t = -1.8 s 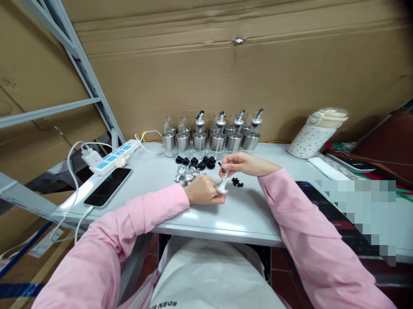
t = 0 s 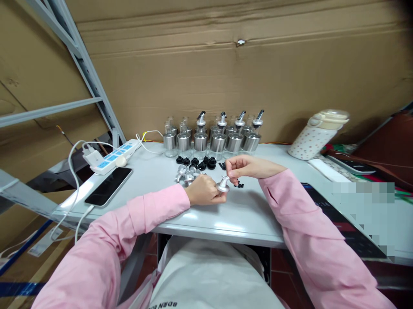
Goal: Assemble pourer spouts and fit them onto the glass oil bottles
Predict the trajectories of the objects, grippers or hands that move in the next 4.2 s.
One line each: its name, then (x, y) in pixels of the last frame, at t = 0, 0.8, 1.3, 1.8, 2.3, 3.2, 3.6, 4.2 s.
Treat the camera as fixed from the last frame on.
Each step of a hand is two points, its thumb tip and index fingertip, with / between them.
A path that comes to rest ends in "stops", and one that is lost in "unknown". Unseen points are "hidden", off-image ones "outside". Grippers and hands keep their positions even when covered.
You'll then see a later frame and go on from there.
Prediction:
silver pourer spout: (223, 185) (221, 185) (223, 166) (223, 152) (219, 157) (226, 157) (225, 163) (220, 166)
round black spout base: hidden hidden hidden hidden (211, 160) (214, 158) (220, 185) (220, 185)
right hand: (228, 177)/(233, 177) (227, 173)/(218, 183) (227, 153)/(219, 165) (227, 143)/(221, 150) (225, 146)/(219, 154) (229, 142)/(225, 153) (222, 147)/(221, 161) (220, 151)/(217, 159)

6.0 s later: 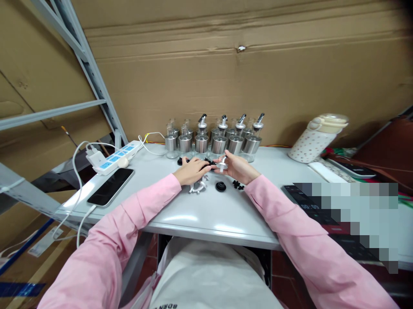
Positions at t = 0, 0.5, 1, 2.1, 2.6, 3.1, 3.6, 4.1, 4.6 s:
silver pourer spout: (221, 165) (224, 164) (219, 166) (234, 168) (233, 169) (233, 168) (237, 161) (236, 165) (235, 162)
round black spout base: (221, 186) (221, 186) (221, 186) (219, 178) (221, 181) (221, 179) (213, 165) (216, 170) (217, 172)
left hand: (210, 167)/(211, 167) (201, 156)/(204, 156) (189, 154)/(194, 158) (211, 173)/(219, 169) (213, 177)/(222, 176) (214, 177)/(216, 177) (209, 169)/(207, 169) (215, 175)/(211, 173) (215, 176)/(215, 169)
right hand: (224, 152)/(220, 158) (226, 152)/(222, 159) (222, 154)/(219, 160) (224, 153)/(228, 164) (222, 156)/(227, 166) (223, 154)/(226, 164) (230, 146)/(234, 156) (227, 144)/(233, 162) (229, 144)/(230, 159)

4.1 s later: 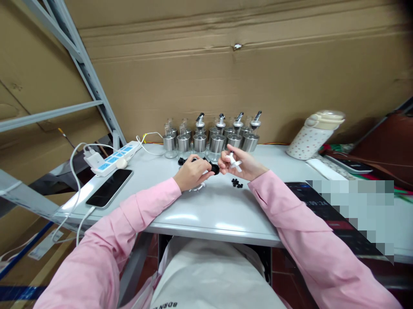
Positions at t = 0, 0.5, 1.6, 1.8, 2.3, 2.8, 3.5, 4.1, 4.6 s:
silver pourer spout: (234, 163) (233, 160) (219, 155) (218, 156) (217, 159) (215, 162) (212, 161) stops
round black spout base: (215, 169) (216, 171) (208, 162) (207, 161) (207, 160) (208, 162) (205, 160) (206, 163) (207, 164)
left hand: (214, 174)/(210, 172) (214, 175)/(213, 168) (207, 163)/(205, 162) (206, 163)/(204, 162) (205, 163)/(204, 160) (205, 166)/(205, 162) (204, 163)/(203, 160) (206, 167)/(205, 164) (213, 169)/(204, 166)
right hand: (225, 143)/(231, 160) (227, 143)/(228, 157) (225, 145)/(221, 151) (224, 150)/(220, 152) (223, 156)/(218, 155) (223, 160)/(218, 159) (219, 161)/(215, 160) (215, 165)/(213, 164) (210, 161)/(208, 159)

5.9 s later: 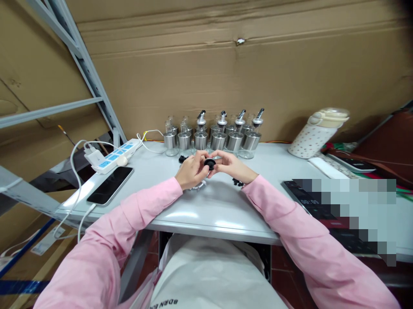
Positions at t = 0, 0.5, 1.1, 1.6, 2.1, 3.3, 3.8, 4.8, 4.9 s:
left hand: (207, 167)/(209, 159) (208, 168)/(209, 159) (207, 172)/(209, 163) (206, 172)/(205, 166) (206, 171)/(203, 165) (211, 168)/(208, 158) (213, 168)/(211, 158) (207, 171)/(216, 167) (207, 171)/(215, 166)
right hand: (211, 170)/(210, 161) (212, 172)/(210, 162) (212, 174)/(212, 165) (214, 174)/(213, 167) (214, 173)/(210, 165) (212, 168)/(220, 157) (216, 164)/(217, 158) (226, 165)/(223, 167) (224, 165)/(221, 166)

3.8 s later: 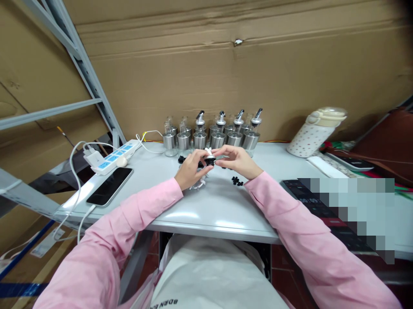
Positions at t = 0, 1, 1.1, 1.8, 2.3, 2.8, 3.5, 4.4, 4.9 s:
silver pourer spout: (210, 154) (210, 168) (209, 168) (207, 170) (209, 169) (212, 164) (212, 169) stops
round black spout base: (210, 160) (207, 170) hidden hidden hidden (205, 169) stops
left hand: (212, 168)/(210, 158) (207, 171)/(215, 167) (207, 171)/(215, 166) (210, 174)/(213, 168) (212, 171)/(210, 171) (211, 168)/(209, 169) (217, 178)/(210, 170) (216, 177)/(207, 168) (216, 176)/(206, 168)
right hand: (215, 164)/(216, 158) (225, 165)/(222, 167) (223, 164)/(220, 166) (222, 166)/(221, 166) (219, 168)/(219, 168) (216, 164)/(215, 160) (216, 162)/(211, 158) (216, 166)/(209, 160) (218, 171)/(208, 160)

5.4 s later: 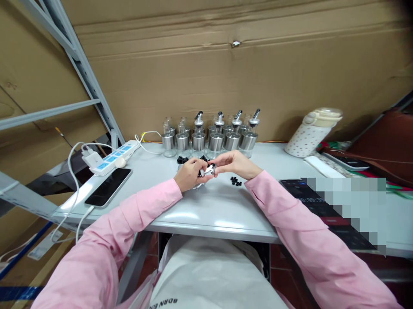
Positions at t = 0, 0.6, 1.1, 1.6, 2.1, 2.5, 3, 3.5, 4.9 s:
silver pourer spout: (208, 171) (208, 170) (207, 171) (207, 170) (206, 174) (207, 176) (209, 163) (221, 147) (245, 152)
round black spout base: (201, 173) (200, 172) (200, 172) (200, 172) (199, 174) (200, 176) (203, 164) (216, 149) (242, 156)
small black spout lever: (213, 167) (213, 166) (213, 167) (212, 167) (212, 170) (214, 177) (216, 161) (227, 146) (252, 142)
glass oil bottle with steel sleeve: (182, 142) (182, 142) (182, 142) (182, 142) (182, 142) (182, 142) (182, 142) (182, 142) (225, 183)
left hand: (212, 175)/(204, 171) (214, 177)/(204, 170) (214, 176)/(203, 171) (215, 174)/(204, 171) (216, 186)/(204, 172) (217, 187)/(208, 172) (212, 173)/(210, 159) (185, 134)/(180, 119) (240, 175)/(232, 159)
right hand: (214, 173)/(208, 165) (214, 172)/(208, 163) (214, 174)/(209, 166) (212, 172)/(210, 166) (214, 174)/(213, 167) (217, 182)/(219, 170) (216, 160)/(214, 155) (227, 141)/(228, 141) (263, 119)/(252, 138)

